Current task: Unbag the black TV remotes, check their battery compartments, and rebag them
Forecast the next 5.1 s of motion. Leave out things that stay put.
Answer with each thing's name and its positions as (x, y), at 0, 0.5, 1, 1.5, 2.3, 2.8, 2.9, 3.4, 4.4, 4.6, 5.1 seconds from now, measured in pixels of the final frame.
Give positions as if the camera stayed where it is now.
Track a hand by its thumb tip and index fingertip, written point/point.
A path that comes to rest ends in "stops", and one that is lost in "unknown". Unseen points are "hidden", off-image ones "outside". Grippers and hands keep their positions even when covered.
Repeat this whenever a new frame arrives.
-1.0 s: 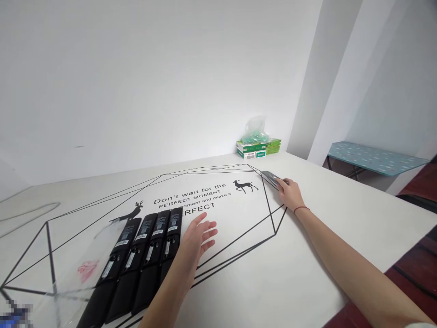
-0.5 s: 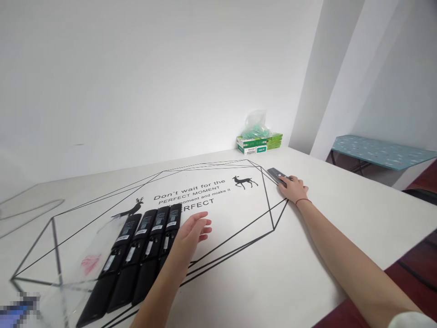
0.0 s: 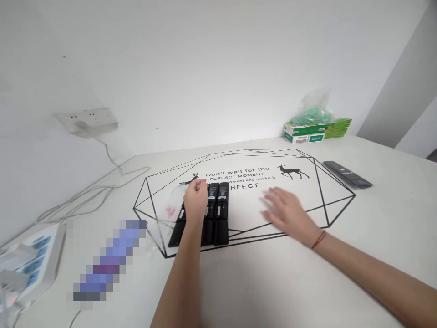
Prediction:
black TV remote: (222, 201) (223, 199) (237, 199) (242, 197) (236, 188) (243, 185) (244, 185) (246, 189) (247, 187) (251, 187) (255, 191)
black battery cover: (221, 232) (224, 234) (252, 229) (255, 222) (261, 210) (261, 200) (261, 199) (257, 204) (258, 204) hidden hidden
left hand: (202, 183)/(206, 181) (222, 199)/(223, 202) (241, 201)/(236, 199) (243, 203)/(236, 192) (229, 184)/(243, 187) (239, 187)/(238, 178) (242, 187)/(239, 178) (244, 187)/(248, 181) (250, 187)/(248, 186) (249, 188)/(248, 184) (260, 195)/(257, 187)
right hand: (267, 210)/(264, 196) (223, 245)/(219, 224) (252, 239)/(243, 228) unknown

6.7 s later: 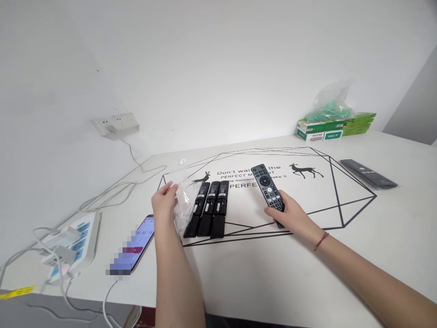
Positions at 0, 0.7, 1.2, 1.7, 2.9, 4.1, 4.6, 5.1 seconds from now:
black TV remote: (269, 191) (256, 201) (254, 205) (253, 204) (254, 202) (247, 189) (251, 176) (255, 178)
clear plastic bag: (182, 199) (202, 179) (201, 180) (203, 176) (214, 171) (243, 184) (251, 177) (255, 181)
left hand: (177, 186)/(174, 182) (196, 177)/(197, 176) (199, 176)/(197, 178) (203, 174)/(198, 176) (227, 176)/(210, 167) (248, 182)/(250, 180) (271, 199)/(270, 191) (270, 200)/(272, 196)
right hand: (267, 209)/(270, 203) (264, 222)/(265, 215) (264, 226)/(264, 219) (264, 226)/(263, 219) (265, 224)/(264, 217) (262, 214)/(260, 188) (268, 204)/(263, 186) (270, 206)/(260, 192)

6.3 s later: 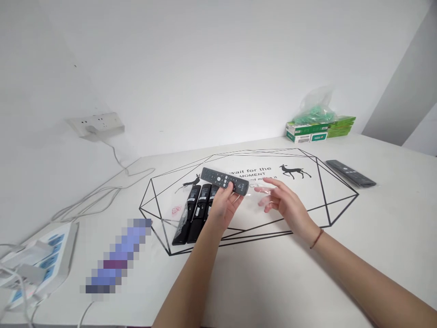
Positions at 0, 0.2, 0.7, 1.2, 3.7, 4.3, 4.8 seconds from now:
black TV remote: (225, 181) (227, 184) (231, 201) (243, 192) (320, 164) (336, 171) (337, 176)
clear plastic bag: (229, 182) (230, 184) (233, 202) (244, 196) (320, 164) (336, 171) (337, 176)
left hand: (233, 182)/(234, 181) (238, 184)/(237, 181) (222, 183)/(239, 185) (238, 186)/(256, 187) (354, 182)/(344, 168) (354, 191)/(344, 176) unknown
right hand: (274, 187)/(262, 182) (266, 192)/(261, 183) (256, 220)/(242, 215) (254, 208)/(253, 209) (284, 173)/(288, 165) (263, 195)/(265, 200) (266, 199)/(266, 205)

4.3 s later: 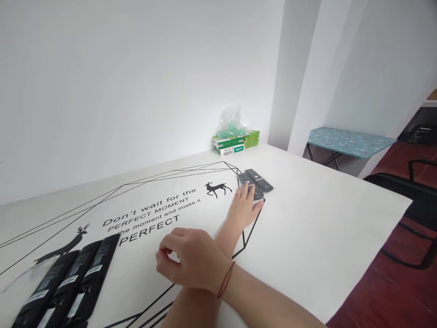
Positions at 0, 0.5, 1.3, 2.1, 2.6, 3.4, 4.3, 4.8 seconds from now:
black TV remote: (100, 262) (100, 262) (113, 276) (149, 254) (145, 243) (155, 244) (151, 250) (152, 251)
black battery cover: outside outside outside (160, 299) (163, 290) (163, 271) (149, 285) (150, 286)
right hand: (162, 255)/(165, 261) (166, 260)/(166, 270) outside (161, 314)/(152, 317) (160, 302)/(154, 293) (154, 288)/(153, 267) (149, 304)/(140, 277) (152, 299)/(140, 273)

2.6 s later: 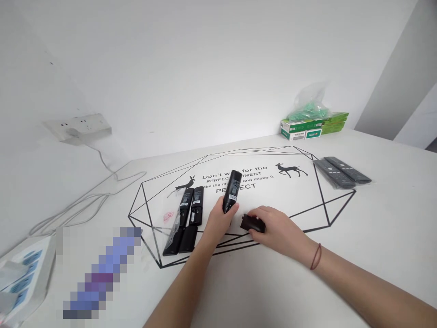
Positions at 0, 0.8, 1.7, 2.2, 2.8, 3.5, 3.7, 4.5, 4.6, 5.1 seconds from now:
black TV remote: (231, 192) (240, 194) (238, 197) (238, 198) (242, 200) (249, 206) (249, 206) (244, 214) (243, 215) (241, 218)
black battery cover: (253, 223) (254, 210) (244, 216) (244, 217) hidden hidden hidden hidden hidden hidden
clear plastic bag: hidden hidden hidden hidden hidden (172, 219) (171, 224) (185, 181) (184, 181) (187, 186)
left hand: (236, 203)/(233, 205) (234, 194)/(239, 189) (235, 194)/(243, 197) (235, 195)/(240, 198) (249, 203)/(238, 201) (172, 203)/(170, 205) (170, 217)/(166, 210) (185, 186)/(180, 184) stops
right hand: (254, 228)/(248, 222) (252, 217)/(250, 204) (249, 226)/(242, 208) (250, 223)/(242, 205) (249, 223)/(241, 207) (250, 229)/(248, 217) (250, 230)/(248, 217) (254, 236)/(247, 227) (255, 236)/(247, 228) (255, 241)/(247, 231)

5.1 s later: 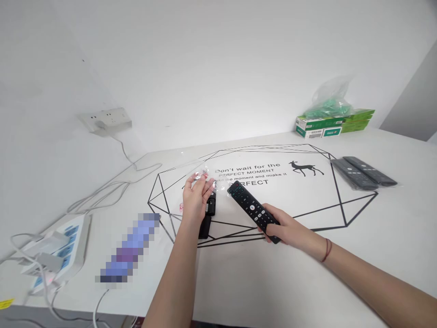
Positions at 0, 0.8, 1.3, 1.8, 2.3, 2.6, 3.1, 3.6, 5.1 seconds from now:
black TV remote: (254, 210) (246, 196) (248, 185) (251, 178) (251, 173) (250, 172) (256, 182) (259, 183) (369, 145)
clear plastic bag: (203, 177) (224, 176) (246, 183) (251, 179) (251, 175) (252, 175) (256, 182) (259, 183) (369, 145)
left hand: (204, 176)/(198, 175) (235, 185)/(213, 176) (254, 194)/(253, 187) (266, 205)/(258, 193) (262, 206)/(256, 190) (261, 203)/(247, 178) (258, 204)/(263, 191) (262, 206)/(264, 201) (263, 202)/(259, 196)
right hand: (268, 232)/(261, 222) (261, 223)/(255, 198) (263, 210)/(261, 191) (268, 203)/(263, 194) (266, 202)/(267, 190) (270, 202)/(263, 188) (273, 202)/(266, 185) (278, 204)/(264, 198) (382, 152)/(377, 151)

